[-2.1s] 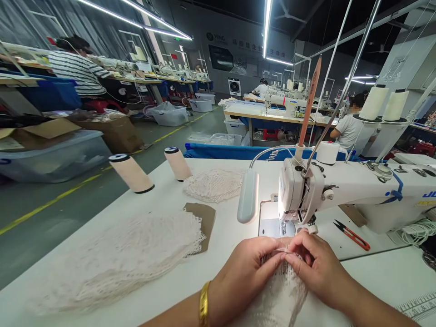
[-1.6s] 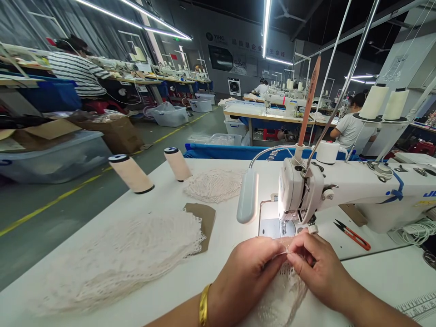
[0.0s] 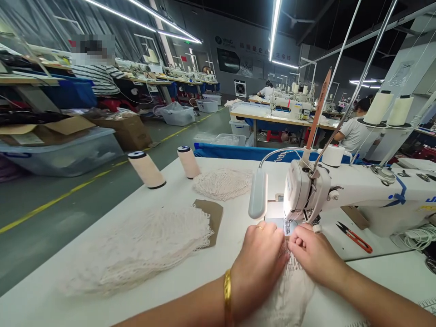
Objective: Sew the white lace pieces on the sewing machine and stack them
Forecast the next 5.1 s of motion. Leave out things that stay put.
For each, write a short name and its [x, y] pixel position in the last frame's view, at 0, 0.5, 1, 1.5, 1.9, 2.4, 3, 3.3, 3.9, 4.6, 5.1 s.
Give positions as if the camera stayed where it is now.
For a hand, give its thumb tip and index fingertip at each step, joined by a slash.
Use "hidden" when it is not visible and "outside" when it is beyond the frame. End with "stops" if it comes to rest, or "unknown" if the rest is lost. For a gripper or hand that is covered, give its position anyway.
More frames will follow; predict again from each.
white lace piece: [292, 289] [289, 284] [291, 278] [292, 272] [295, 266] [291, 244] [290, 234] [288, 237] [290, 242] [293, 241] [291, 232]
left hand: [281, 247]/[281, 254] [286, 246]/[281, 262] [283, 248]/[283, 256] [285, 245]/[285, 253] [286, 268]/[282, 261] [273, 250]/[280, 255] [283, 237]/[282, 247] [288, 247]/[283, 254] [289, 263]/[291, 275] unknown
right hand: [295, 244]/[296, 252] [298, 245]/[291, 244] [298, 241]/[289, 244] [302, 238]/[290, 238] [301, 245]/[292, 242] [302, 245]/[296, 249] [302, 233]/[295, 235] [303, 234]/[297, 237] [297, 259]/[304, 271] [293, 250]/[290, 237] [301, 254]/[292, 264]

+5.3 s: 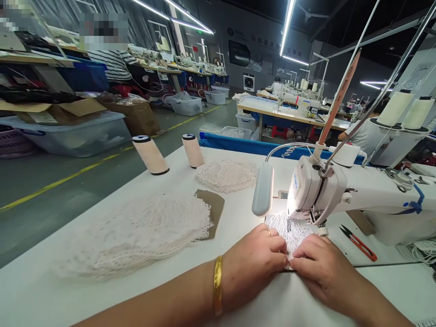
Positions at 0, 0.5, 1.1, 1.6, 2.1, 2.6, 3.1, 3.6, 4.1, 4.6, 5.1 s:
white lace piece: [292, 233] [290, 227] [288, 225] [287, 222] [285, 223] [288, 263] [292, 264] [292, 251] [292, 234] [289, 226] [286, 217]
left hand: [283, 261]/[287, 271] [282, 244]/[286, 252] [282, 244]/[286, 251] [283, 231]/[282, 240] [284, 235]/[279, 229] [277, 244]/[276, 254] [286, 257]/[287, 260] [283, 244]/[288, 247] [283, 264]/[286, 277] [278, 252]/[280, 258] [284, 234]/[283, 242]
right hand: [301, 268]/[291, 275] [305, 253]/[290, 256] [307, 250]/[288, 248] [305, 244]/[289, 236] [306, 243]/[290, 234] [309, 250]/[298, 262] [306, 254]/[294, 262] [312, 248]/[293, 248] [304, 266]/[291, 273] [307, 252]/[290, 252] [309, 243]/[291, 231]

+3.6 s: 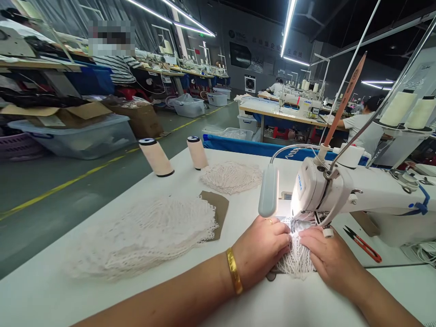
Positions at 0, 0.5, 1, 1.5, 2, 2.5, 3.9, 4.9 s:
white lace piece: [296, 252] [296, 235] [293, 226] [290, 217] [286, 216] [264, 254] [280, 271] [283, 272]
left hand: [288, 244]/[292, 247] [287, 264]/[290, 277] [282, 252]/[285, 258] [288, 234]/[287, 242] [281, 234]/[282, 223] [270, 233]/[272, 236] [290, 247]/[283, 245] [295, 252]/[299, 257]
right hand: [316, 248]/[298, 249] [308, 266]/[295, 273] [311, 252]/[294, 253] [313, 244]/[295, 231] [313, 244]/[295, 238] [283, 268]/[270, 251] [296, 247]/[299, 258] [298, 250]/[299, 259]

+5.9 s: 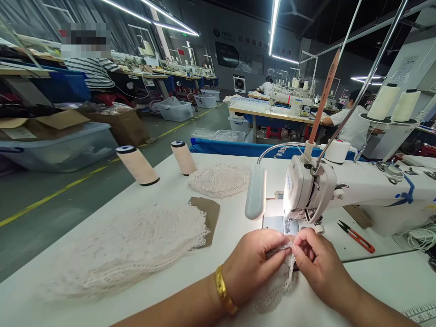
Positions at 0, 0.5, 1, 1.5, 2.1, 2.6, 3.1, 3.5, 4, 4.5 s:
white lace piece: [278, 277] [279, 278] [279, 278] [284, 270] [280, 261] [281, 257] [285, 246] [287, 240] [282, 234] [284, 240]
left hand: [287, 249]/[287, 261] [289, 251]/[287, 253] [281, 243]/[280, 245] [280, 243]/[281, 259] [281, 240]/[284, 247] [282, 235]/[286, 240] [282, 255]/[277, 255] [281, 251]/[278, 264] [276, 237]/[282, 245] [281, 252]/[285, 265]
right hand: [295, 247]/[295, 255] [294, 246]/[296, 257] [296, 241]/[299, 251] [297, 242]/[291, 250] [301, 241]/[290, 240] [304, 237]/[290, 235] [299, 244]/[289, 240] [294, 249]/[296, 259] [295, 232]/[294, 241] [296, 250]/[295, 263]

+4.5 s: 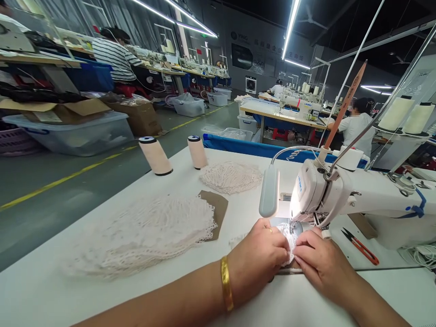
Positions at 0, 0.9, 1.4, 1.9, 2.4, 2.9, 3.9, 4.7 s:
white lace piece: [287, 242] [285, 234] [284, 227] [283, 220] [279, 235] [294, 250] [297, 247] [295, 230]
left hand: [284, 254]/[288, 267] [281, 255]/[287, 261] [282, 246]/[286, 256] [287, 238]/[286, 248] [279, 229]/[275, 237] [278, 240]/[282, 248] [286, 251]/[292, 254] [284, 241]/[289, 249]
right hand: [299, 253]/[297, 266] [307, 251]/[295, 256] [306, 247]/[292, 245] [307, 245]/[293, 242] [289, 259]/[286, 252] [315, 246]/[302, 249] [313, 250]/[300, 254] [310, 250]/[292, 249]

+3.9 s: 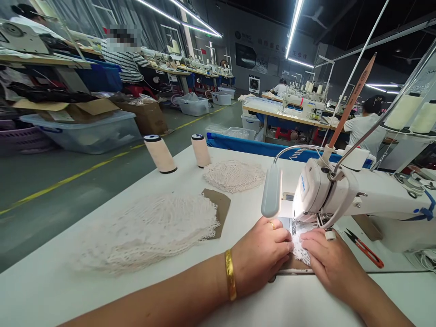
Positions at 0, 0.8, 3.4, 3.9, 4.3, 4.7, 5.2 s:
white lace piece: [300, 247] [297, 230] [233, 176] stops
white lace piece: [168, 221] [168, 221] [199, 228] [191, 237] [230, 265] [281, 302] [297, 291]
left hand: [288, 251]/[294, 254] [287, 241]/[291, 249] [201, 245]/[195, 232] [197, 237]/[191, 239] unknown
right hand: [316, 250]/[302, 255] [313, 250]/[294, 249] [308, 250]/[298, 244] [306, 250]/[297, 247] [306, 250]/[296, 253] [305, 248]/[297, 252] [317, 254]/[299, 238]

